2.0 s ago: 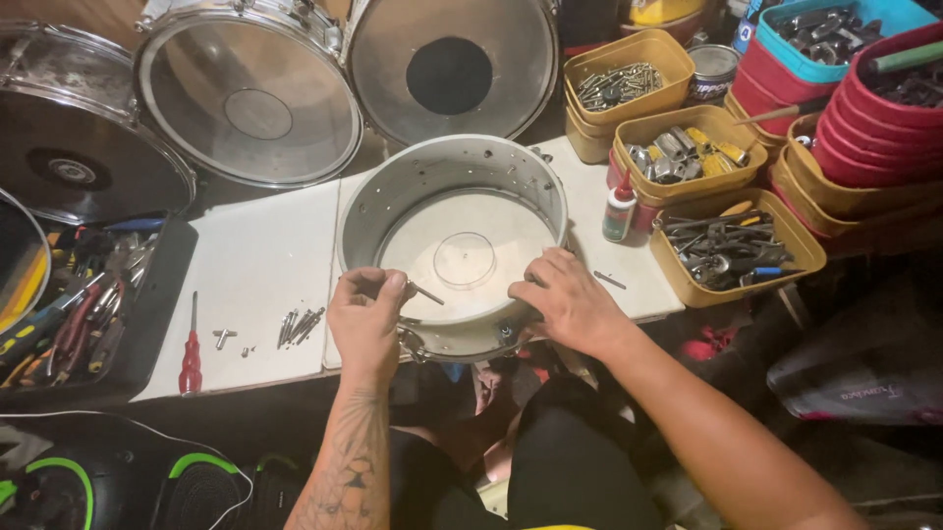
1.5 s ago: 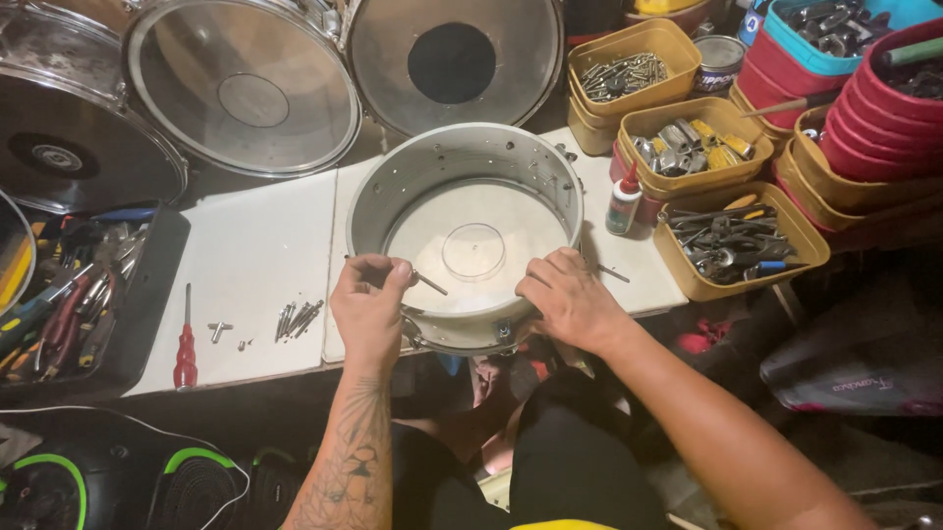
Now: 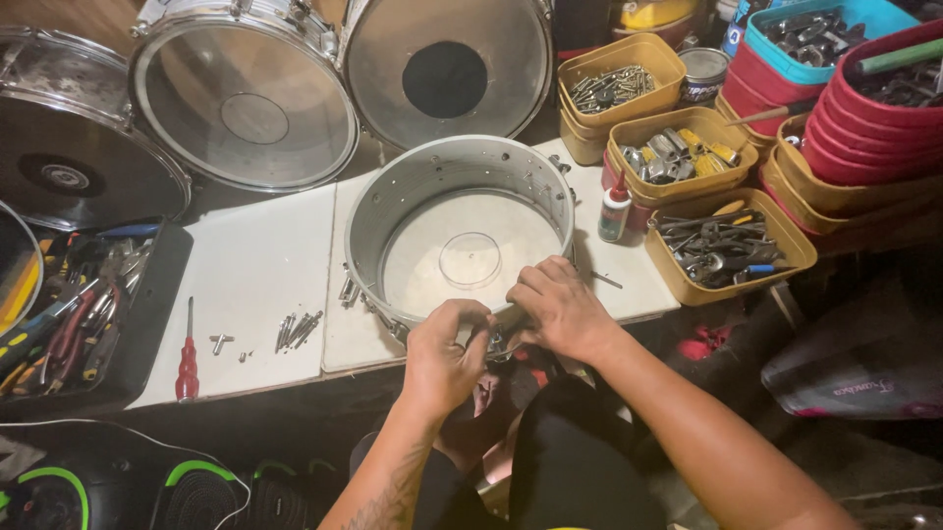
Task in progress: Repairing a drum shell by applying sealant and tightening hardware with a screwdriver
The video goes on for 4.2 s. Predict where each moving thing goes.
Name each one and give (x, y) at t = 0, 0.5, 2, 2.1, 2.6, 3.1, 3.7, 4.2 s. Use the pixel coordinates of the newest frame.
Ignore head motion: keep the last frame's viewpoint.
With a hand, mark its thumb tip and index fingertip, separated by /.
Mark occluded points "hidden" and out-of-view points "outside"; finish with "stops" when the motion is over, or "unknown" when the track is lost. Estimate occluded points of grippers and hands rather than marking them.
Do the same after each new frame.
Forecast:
grey metal snare drum shell with clear head: (461, 243) (459, 244) (439, 251) (439, 251) (446, 247) (453, 246) stops
left hand: (487, 323)/(485, 324) (484, 318)/(483, 313) (447, 272)/(447, 263) (444, 270)/(447, 263) (491, 318)/(477, 323) (487, 330)/(477, 323) (492, 325)/(479, 317) (489, 330)/(478, 332)
right hand: (512, 341)/(526, 304) (500, 332)/(502, 299) (460, 328)/(502, 324) (458, 332)/(502, 327) (483, 327)/(508, 324) (532, 306)/(517, 290) (531, 315)/(516, 289) (533, 315)/(515, 290)

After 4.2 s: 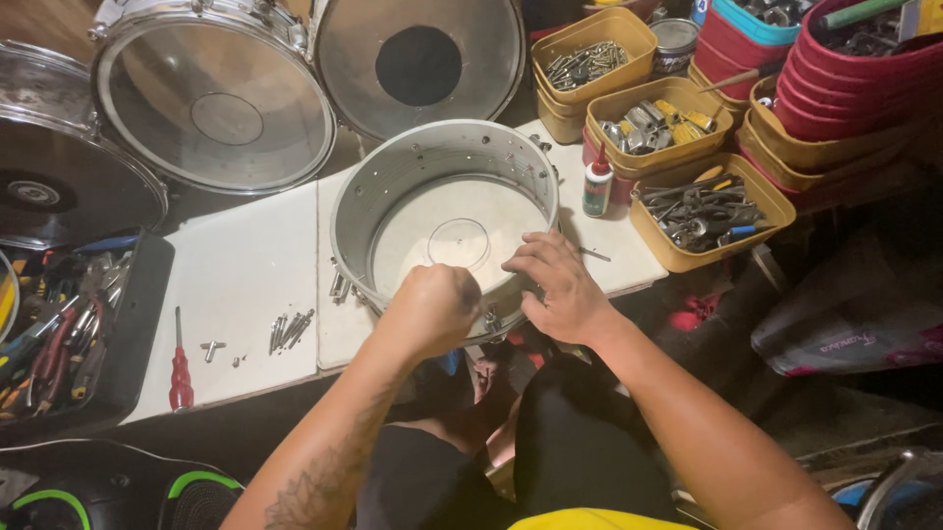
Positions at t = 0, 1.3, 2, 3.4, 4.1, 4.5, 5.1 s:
right hand: (526, 294)/(506, 269) (528, 297)/(507, 269) (530, 296)/(506, 269) (503, 299)/(508, 274) stops

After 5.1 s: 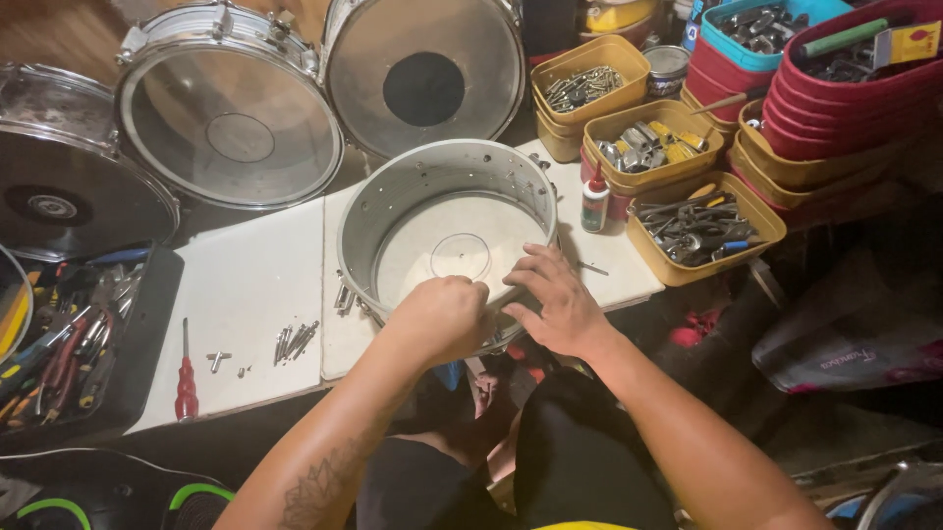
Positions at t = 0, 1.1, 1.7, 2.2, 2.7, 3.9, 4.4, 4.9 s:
grey metal snare drum shell with clear head: (449, 246) (447, 247) (447, 247) (452, 248) (458, 251) (461, 208) (410, 213) (385, 281)
metal tension rod: hidden hidden (398, 341) (338, 454) (314, 468) (257, 437) (197, 382) (222, 376)
left hand: (485, 317)/(471, 313) (493, 320)/(499, 298) (368, 341)/(373, 316) (310, 462)/(311, 441) (281, 477)/(285, 455) (228, 448)/(226, 431) (170, 396)/(174, 388) (218, 390)/(221, 386)
right hand: (504, 309)/(506, 283) (511, 309)/(515, 270) (504, 356)/(495, 358) (482, 347)/(490, 360) (489, 348)/(490, 353) (547, 197)/(569, 186) (449, 186)/(462, 152) (463, 283)/(480, 288)

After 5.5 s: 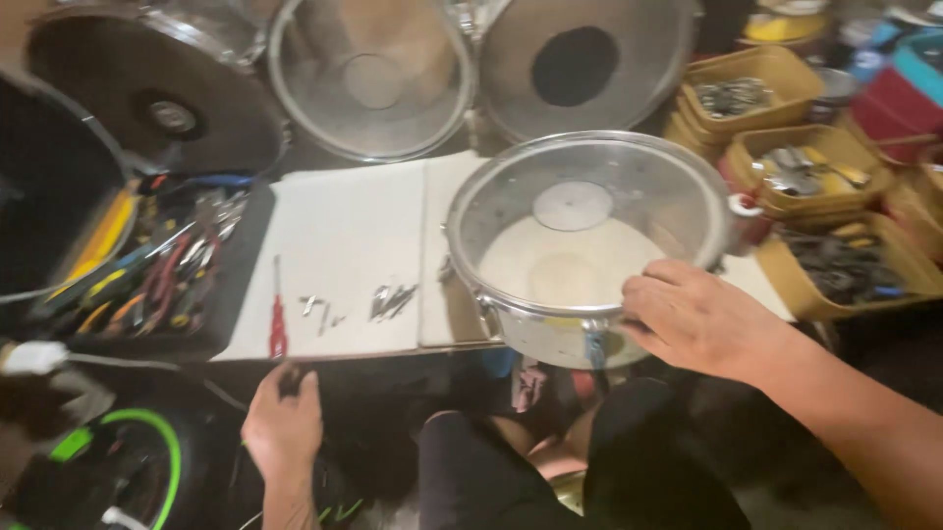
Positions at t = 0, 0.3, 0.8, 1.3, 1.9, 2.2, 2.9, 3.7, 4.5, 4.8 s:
grey metal snare drum shell with clear head: (586, 244) (592, 234) (605, 222) stops
metal tension rod: (723, 288) (723, 288) hidden hidden (672, 309) (657, 308) (646, 314) hidden (634, 325) (631, 331)
left hand: (308, 378)/(292, 367) (372, 356)/(353, 341) (551, 211)/(547, 184) (553, 196)/(537, 180) (541, 211)/(517, 187) (543, 209)/(522, 185) stops
right hand: (619, 325)/(635, 315) (615, 321)/(636, 317) (721, 291)/(736, 274) (721, 286)/(718, 281) (672, 312)/(671, 309) (655, 308)/(655, 306) (641, 314)/(643, 311) (635, 316)/(640, 311) (641, 330)/(654, 324) (623, 340)/(641, 330)

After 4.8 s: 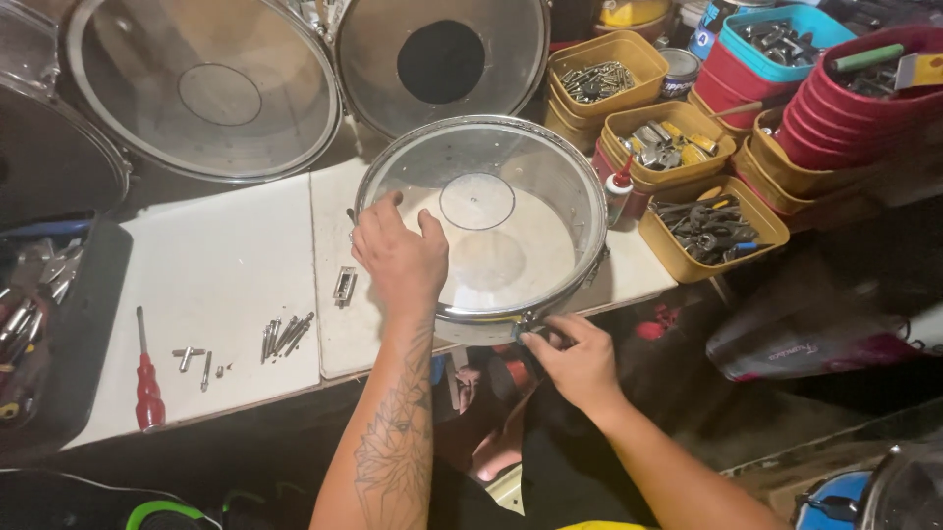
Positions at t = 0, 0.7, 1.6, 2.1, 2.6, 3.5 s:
grey metal snare drum shell with clear head: (480, 227) (478, 227) (480, 227) (480, 226) (502, 226) (497, 224)
left hand: (424, 218)/(398, 196) (424, 219)/(400, 197) (424, 219)/(400, 198) (420, 215)/(398, 195) (425, 217)/(399, 198) (208, 305)/(195, 284)

